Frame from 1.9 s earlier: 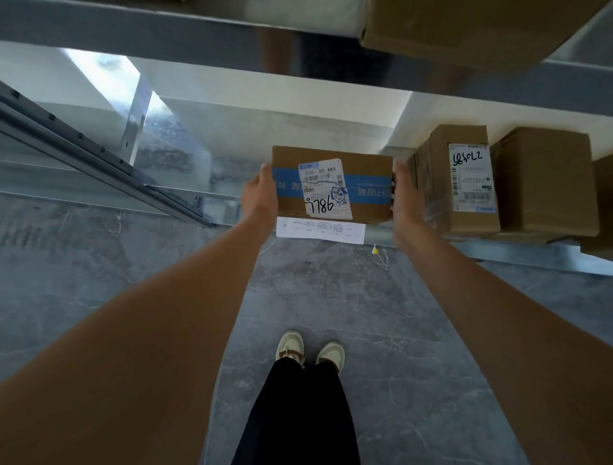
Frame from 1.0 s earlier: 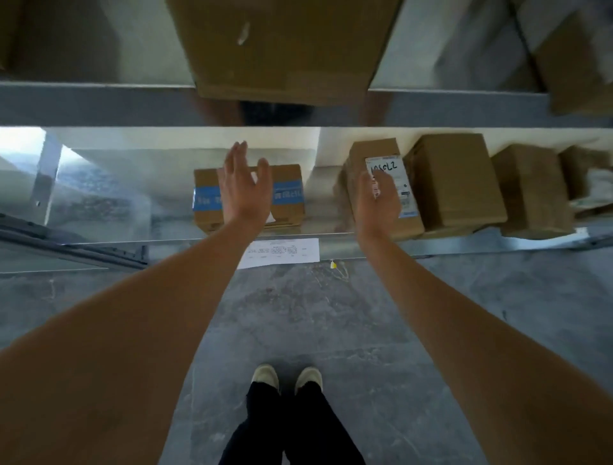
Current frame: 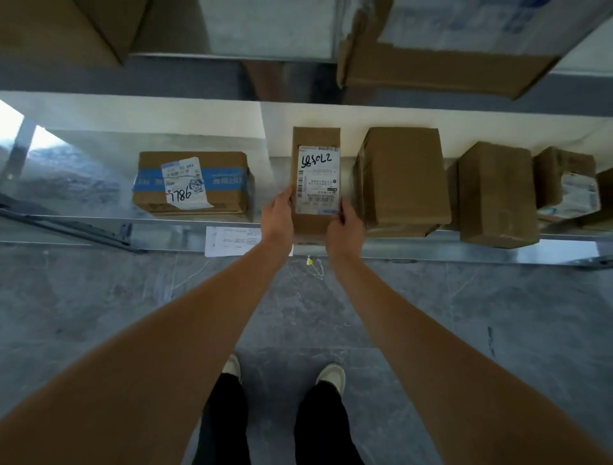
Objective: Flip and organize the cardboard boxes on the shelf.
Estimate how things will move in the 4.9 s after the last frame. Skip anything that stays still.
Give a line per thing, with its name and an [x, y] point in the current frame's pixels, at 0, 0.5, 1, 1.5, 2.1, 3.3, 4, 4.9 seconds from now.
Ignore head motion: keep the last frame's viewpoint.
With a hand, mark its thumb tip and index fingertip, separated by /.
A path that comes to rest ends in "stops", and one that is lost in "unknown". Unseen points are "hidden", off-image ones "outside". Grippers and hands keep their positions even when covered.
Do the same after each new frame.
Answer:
wide cardboard box marked 太阳星: [403, 180] [403, 180] [403, 180] [420, 180] [441, 182] [413, 186] [388, 185] [388, 185]
left hand: [293, 191]/[306, 197] [304, 164]/[306, 156] [384, 188]/[376, 186] [395, 203]/[406, 203] [415, 193]/[411, 201] [386, 187]/[380, 179] [463, 182]/[460, 160] [482, 206]/[485, 214]
right hand: [342, 219]/[338, 199] [356, 201]/[360, 185] [471, 205]/[478, 189] [419, 202]/[443, 186] [473, 200]/[461, 197] [449, 217]/[435, 202] [505, 216]/[546, 208] [508, 211]/[550, 209]

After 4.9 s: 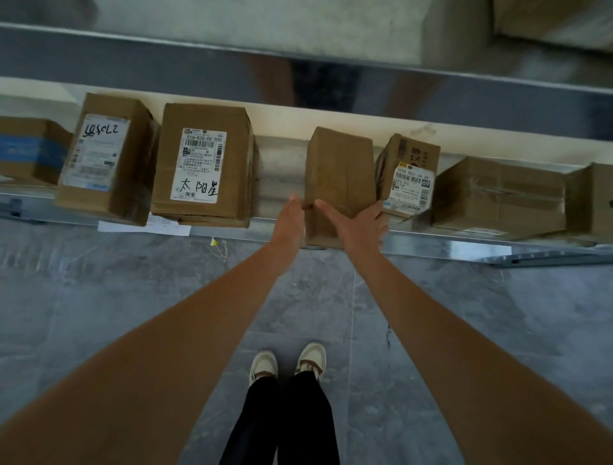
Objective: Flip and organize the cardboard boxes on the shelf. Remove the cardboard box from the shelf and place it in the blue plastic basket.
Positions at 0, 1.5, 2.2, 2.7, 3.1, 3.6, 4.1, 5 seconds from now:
oblong cardboard box with white 超期 note: [340, 186] [326, 203] [410, 405] outside outside hidden outside outside
left hand: [292, 196]/[312, 204] [282, 193]/[305, 206] [289, 440]/outside unknown
right hand: [317, 203]/[383, 203] [360, 213]/[359, 204] outside unknown

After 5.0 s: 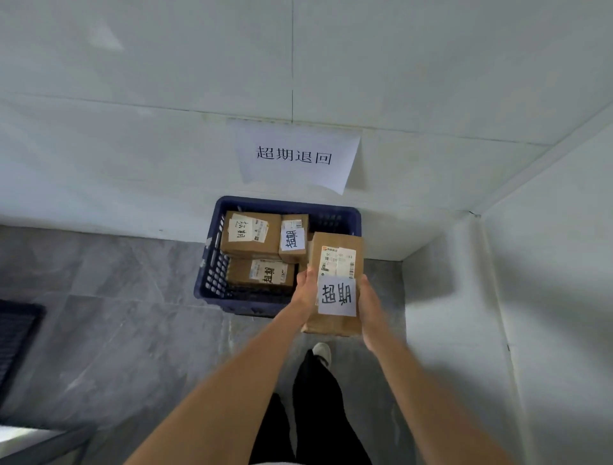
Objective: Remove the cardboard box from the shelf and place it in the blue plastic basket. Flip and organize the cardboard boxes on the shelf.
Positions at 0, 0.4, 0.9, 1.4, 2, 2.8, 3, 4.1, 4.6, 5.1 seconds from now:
oblong cardboard box with white 超期 note: [335, 284] [333, 259] [328, 257] [326, 258] [323, 259] [323, 259] hidden hidden hidden hidden
left hand: [309, 267]/[311, 272] [313, 244]/[320, 246] [314, 248]/[308, 243] [324, 247]/[315, 236] [276, 203]/[268, 184] [13, 395]/outside outside unknown
right hand: [362, 275]/[339, 281] [350, 244]/[336, 252] [343, 245]/[333, 251] [338, 244]/[327, 249] [330, 213]/[338, 196] [117, 282]/[111, 248] outside outside outside outside

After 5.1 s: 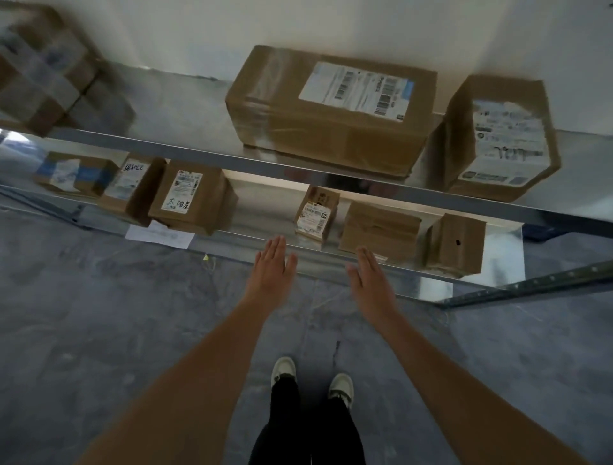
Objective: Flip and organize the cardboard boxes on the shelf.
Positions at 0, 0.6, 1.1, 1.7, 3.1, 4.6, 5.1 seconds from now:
small printed cardboard box: [317, 214] [317, 214] [306, 215] [305, 207] [305, 214] stops
left hand: [292, 253]/[281, 235] [284, 214]/[285, 213] [278, 210]/[294, 218] [274, 208]/[291, 214] [345, 219]/[356, 223] [390, 211]/[374, 196] [439, 240]/[429, 237]
right hand: [349, 264]/[358, 247] [323, 213]/[323, 211] [326, 212]/[312, 213] [320, 212]/[306, 211] [434, 228]/[418, 238] [497, 239]/[476, 246] [492, 250]/[493, 243]

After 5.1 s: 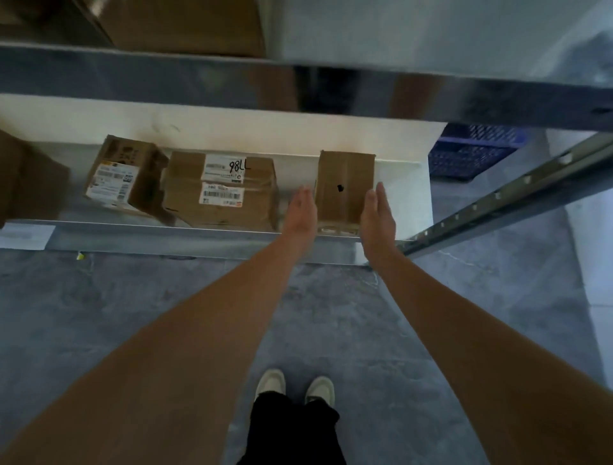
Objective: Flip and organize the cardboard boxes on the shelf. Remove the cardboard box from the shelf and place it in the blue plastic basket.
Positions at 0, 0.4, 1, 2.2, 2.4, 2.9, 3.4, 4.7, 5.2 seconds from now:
small cardboard box with hole and pink 超期 note: [344, 191] [345, 191] [363, 195] [377, 204] [402, 210] [491, 318] outside outside outside
left hand: [307, 188]/[303, 187] [313, 197]/[335, 198] [322, 192]/[351, 205] [372, 201]/[343, 192] [396, 199]/[370, 180] [463, 266]/[479, 283] outside outside outside
right hand: [373, 190]/[380, 182] [356, 185]/[372, 184] [380, 198]/[362, 202] [384, 224]/[417, 222] [452, 239]/[467, 251] outside/[583, 330] unknown

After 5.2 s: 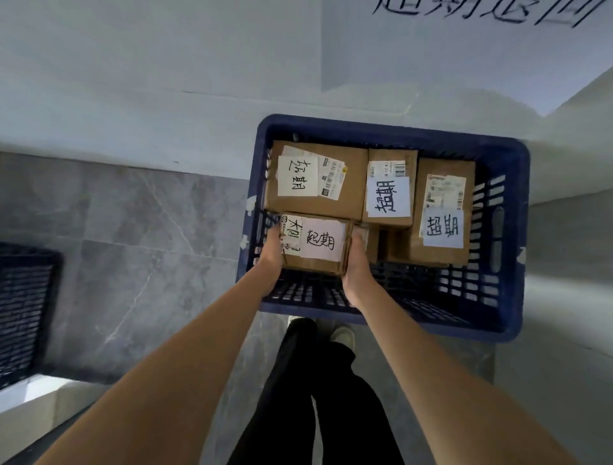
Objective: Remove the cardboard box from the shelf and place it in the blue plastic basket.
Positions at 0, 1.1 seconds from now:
left hand: [278, 232]/[302, 236] [281, 230]/[272, 217]
right hand: [353, 226]/[323, 232] [338, 224]/[311, 236]

